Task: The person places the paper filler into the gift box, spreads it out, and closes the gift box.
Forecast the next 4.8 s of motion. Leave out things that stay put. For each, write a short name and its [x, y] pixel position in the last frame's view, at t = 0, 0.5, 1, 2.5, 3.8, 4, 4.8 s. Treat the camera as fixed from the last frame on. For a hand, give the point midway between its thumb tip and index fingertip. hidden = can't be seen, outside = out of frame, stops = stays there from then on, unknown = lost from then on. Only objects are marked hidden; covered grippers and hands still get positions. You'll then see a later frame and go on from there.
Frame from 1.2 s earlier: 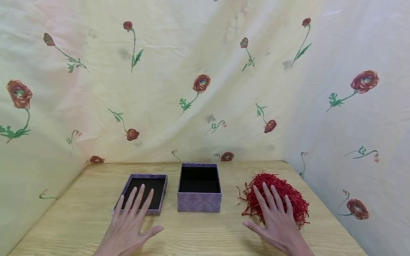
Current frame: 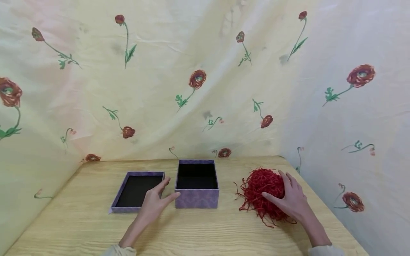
red shredded paper filler: [265, 191] [265, 191] [264, 190] [261, 187] [234, 166] [229, 164] [205, 165]
right hand: [278, 182] [276, 183] [274, 184] [277, 181] [248, 160] [243, 158] [217, 157]

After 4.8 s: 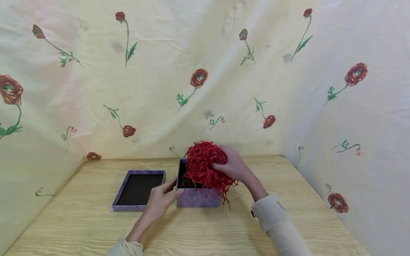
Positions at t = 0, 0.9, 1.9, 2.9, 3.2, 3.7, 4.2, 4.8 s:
red shredded paper filler: [206, 166] [194, 169] [192, 173] [189, 175] [188, 174] [190, 174] [189, 176] [188, 177]
right hand: [218, 157] [203, 162] [195, 174] [194, 178] [193, 176] [195, 165] [193, 163] [190, 166]

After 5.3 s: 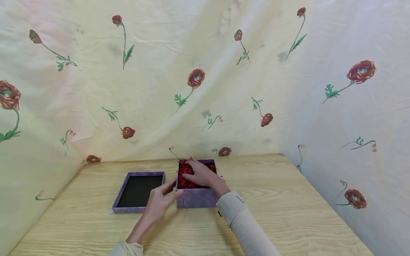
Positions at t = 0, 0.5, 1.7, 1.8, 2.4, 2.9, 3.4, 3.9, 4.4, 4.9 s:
red shredded paper filler: [188, 176] [187, 176] [188, 175] [189, 176] [188, 175] [187, 175] [188, 175] [195, 177] stops
right hand: [191, 168] [191, 174] [194, 169] [195, 166] [194, 172] [193, 175] [193, 171] [205, 164] [222, 173] [223, 181]

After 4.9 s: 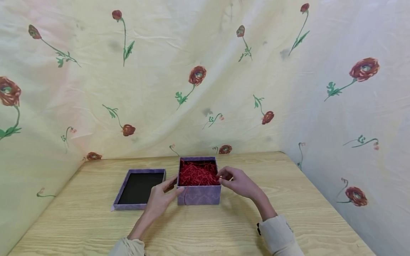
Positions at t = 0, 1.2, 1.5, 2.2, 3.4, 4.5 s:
red shredded paper filler: [198, 174] [192, 175] [191, 174] [190, 173] [197, 170] [189, 173]
right hand: [224, 179] [205, 175] [202, 179] [199, 180] [195, 189] [200, 175]

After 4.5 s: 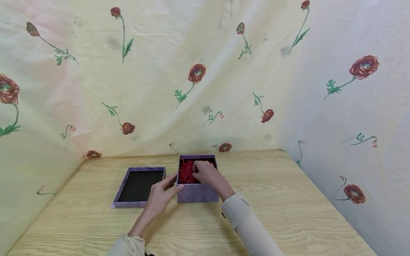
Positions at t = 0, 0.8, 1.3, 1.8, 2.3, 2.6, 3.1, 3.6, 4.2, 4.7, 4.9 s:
right hand: [200, 174] [205, 165] [200, 169] [199, 169] [199, 168] [201, 166] [197, 166] [173, 186] [162, 191] stops

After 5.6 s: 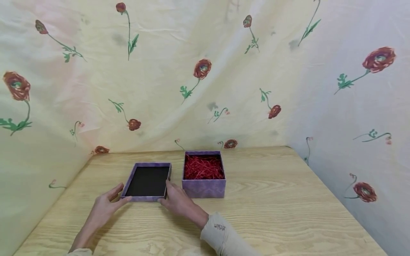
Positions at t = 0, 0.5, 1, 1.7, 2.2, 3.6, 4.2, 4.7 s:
purple gift box lid: [147, 182] [147, 182] [147, 182] [146, 180] [145, 175] [155, 153] [171, 146] [182, 142]
left hand: [132, 190] [134, 192] [135, 192] [131, 187] [129, 180] [141, 155] [159, 143] [165, 145]
right hand: [169, 189] [169, 188] [169, 187] [165, 182] [165, 176] [183, 153] [199, 144] [214, 145]

